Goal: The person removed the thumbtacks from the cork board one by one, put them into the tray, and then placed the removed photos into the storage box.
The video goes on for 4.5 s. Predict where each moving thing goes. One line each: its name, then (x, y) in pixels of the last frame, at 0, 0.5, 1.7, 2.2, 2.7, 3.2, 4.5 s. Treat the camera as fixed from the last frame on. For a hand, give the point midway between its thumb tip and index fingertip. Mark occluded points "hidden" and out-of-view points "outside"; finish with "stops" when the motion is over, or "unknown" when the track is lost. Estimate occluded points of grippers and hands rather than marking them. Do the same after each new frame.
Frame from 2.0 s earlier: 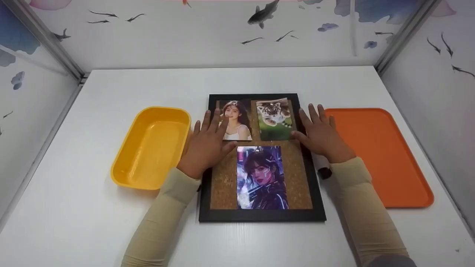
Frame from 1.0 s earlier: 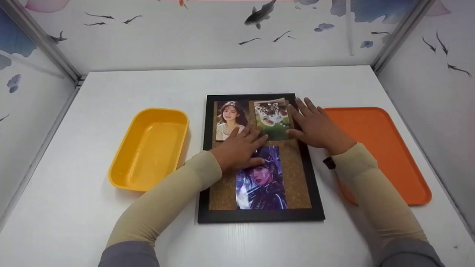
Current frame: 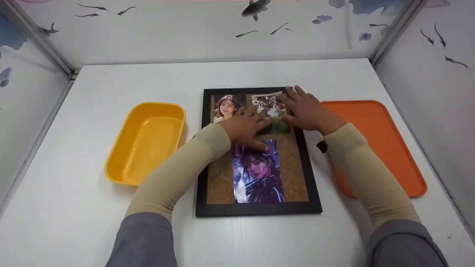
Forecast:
right hand: (282, 109) (280, 106) (275, 102) (272, 102) stops

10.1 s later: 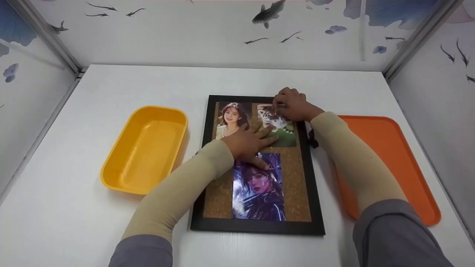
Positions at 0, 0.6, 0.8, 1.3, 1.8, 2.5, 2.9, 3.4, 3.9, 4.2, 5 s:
small silver thumbtack: (274, 107) (276, 107) (276, 107) (278, 108) (284, 110) (302, 119) (311, 123) (331, 129) (347, 139) (352, 143) (357, 151)
right hand: (279, 111) (280, 110) (281, 111) (283, 113) (289, 113) (307, 122) (314, 125) (333, 132) (349, 141) (353, 145) (362, 153)

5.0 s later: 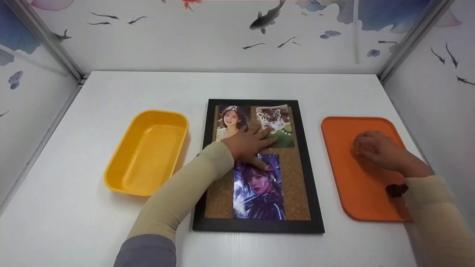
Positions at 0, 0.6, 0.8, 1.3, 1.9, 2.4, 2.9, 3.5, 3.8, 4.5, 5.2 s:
right hand: (358, 153) (358, 157) (357, 157) (355, 157) (352, 155) (342, 147) (322, 139) (305, 132) (300, 129) (293, 125) (291, 124)

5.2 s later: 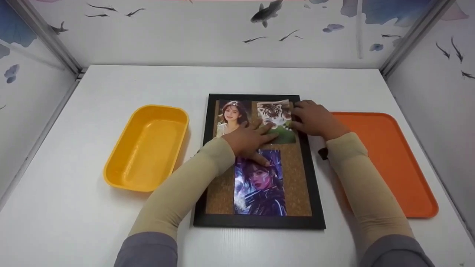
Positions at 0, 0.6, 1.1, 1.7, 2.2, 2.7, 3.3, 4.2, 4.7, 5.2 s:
right hand: (293, 120) (292, 123) (282, 115) (283, 111) (283, 107) (284, 111) (285, 112) (288, 115) stops

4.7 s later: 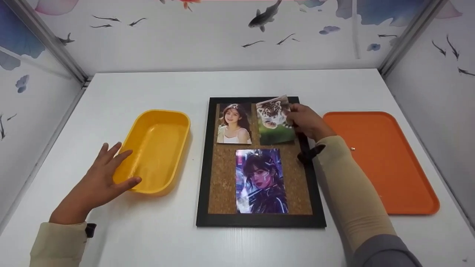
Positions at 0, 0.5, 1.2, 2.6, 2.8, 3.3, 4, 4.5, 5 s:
tiger cub photo: (275, 121) (275, 121) (275, 121) (275, 121) (275, 120) (277, 121) (276, 117) (272, 112) (263, 108)
right hand: (288, 115) (288, 116) (287, 116) (288, 116) (289, 116) (288, 113) (288, 110) (285, 107) (278, 105)

